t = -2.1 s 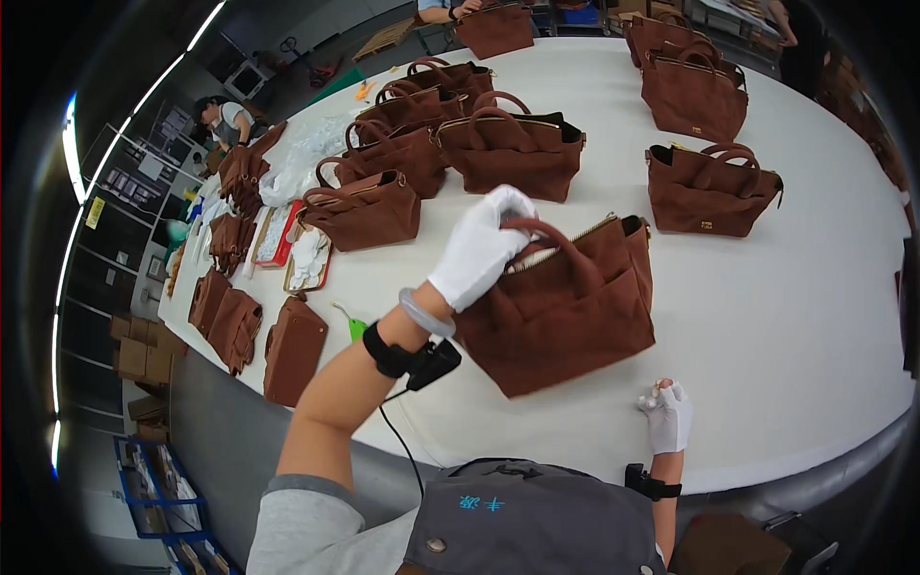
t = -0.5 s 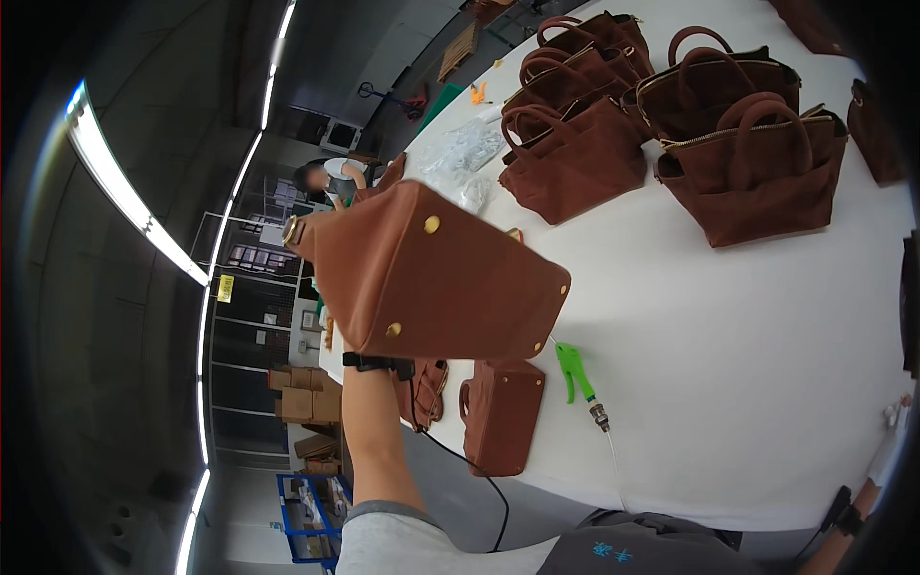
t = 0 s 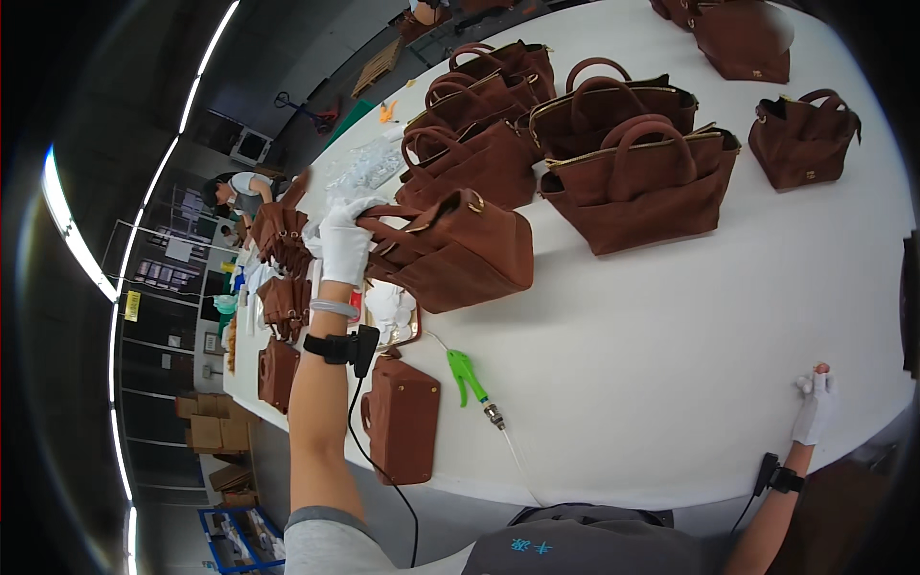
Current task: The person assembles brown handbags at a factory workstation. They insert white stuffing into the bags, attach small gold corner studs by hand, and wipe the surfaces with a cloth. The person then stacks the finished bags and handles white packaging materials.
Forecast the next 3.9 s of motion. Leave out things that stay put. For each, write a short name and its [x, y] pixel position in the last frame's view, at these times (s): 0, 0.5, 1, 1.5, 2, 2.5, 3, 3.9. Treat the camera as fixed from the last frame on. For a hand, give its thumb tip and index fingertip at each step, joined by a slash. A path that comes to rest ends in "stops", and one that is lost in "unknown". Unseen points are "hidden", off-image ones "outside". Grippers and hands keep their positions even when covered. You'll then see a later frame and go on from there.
brown leather handbag: [453, 254] [475, 238] stops
brown leather handbag: [471, 165] [471, 165] [465, 179] [412, 173] [345, 137] [461, 162] [497, 167] hidden
small yellowish cleaning wad: hidden hidden [804, 377] hidden hidden hidden [727, 365] hidden
left hand: [361, 229]/[372, 205] [428, 217]/[424, 171] [425, 163]/[433, 144] [330, 159]/[337, 157] [284, 162]/[284, 153] [399, 150]/[404, 141] [607, 352]/[614, 342] [686, 555]/[699, 574]
right hand: [822, 366]/[816, 367] [821, 365]/[815, 371] [812, 371]/[810, 371] [813, 362]/[809, 365] [816, 381]/[815, 376] [822, 376]/[818, 376] [739, 365]/[732, 352] [697, 574]/[686, 574]

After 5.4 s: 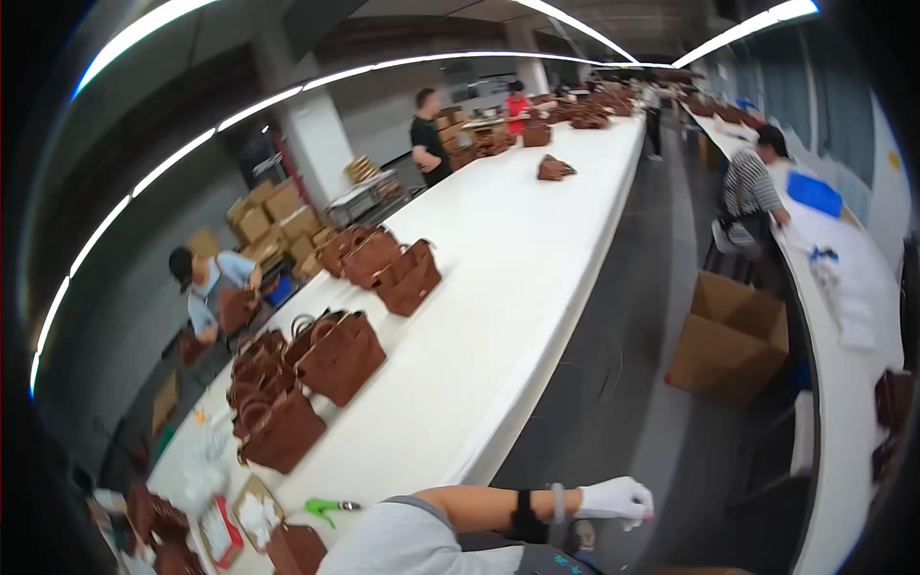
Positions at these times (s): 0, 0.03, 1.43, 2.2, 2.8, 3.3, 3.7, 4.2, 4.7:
left hand: [649, 508]/[647, 515] [630, 506]/[631, 510] outside unknown
right hand: outside outside [359, 504]/[360, 497] outside/[257, 563] outside [681, 560]/[674, 558] [809, 486]/[805, 484] [839, 355]/[839, 364] [847, 328]/[845, 339]

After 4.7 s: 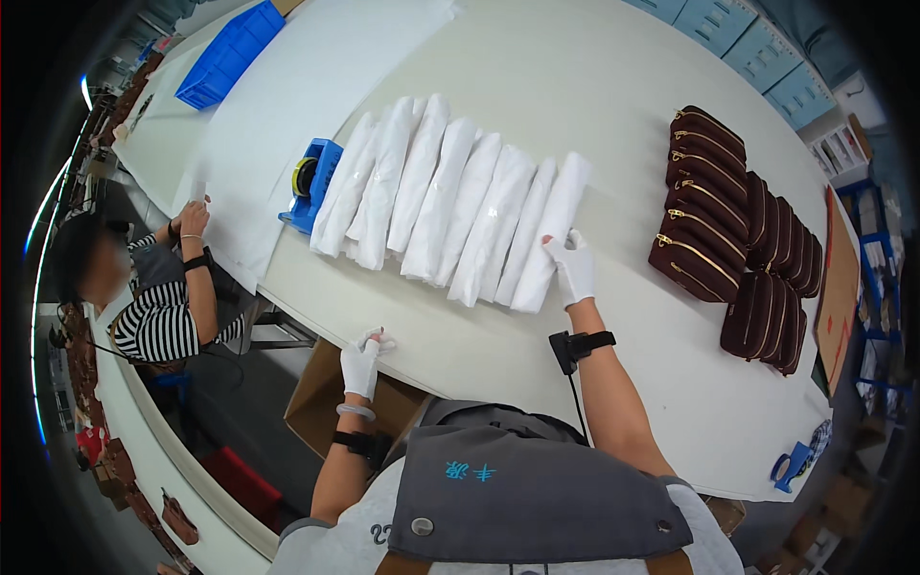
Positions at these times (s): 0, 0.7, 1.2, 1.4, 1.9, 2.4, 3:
bunch of white paper stuffing rolls: [453, 206] [453, 206] [453, 206] [453, 206] [453, 206] [447, 205] [488, 245]
left hand: [376, 336]/[382, 332] [386, 318]/[394, 317] [388, 318]/[396, 316] [387, 317]/[396, 317] [291, 237]/[303, 221] [360, 155]/[330, 158] [383, 162]/[376, 172]
right hand: [543, 241]/[551, 239] [526, 236]/[535, 239] [529, 234]/[541, 234] [528, 236]/[542, 234] [527, 236]/[540, 239] [555, 215]/[548, 219] [617, 271]/[593, 276]

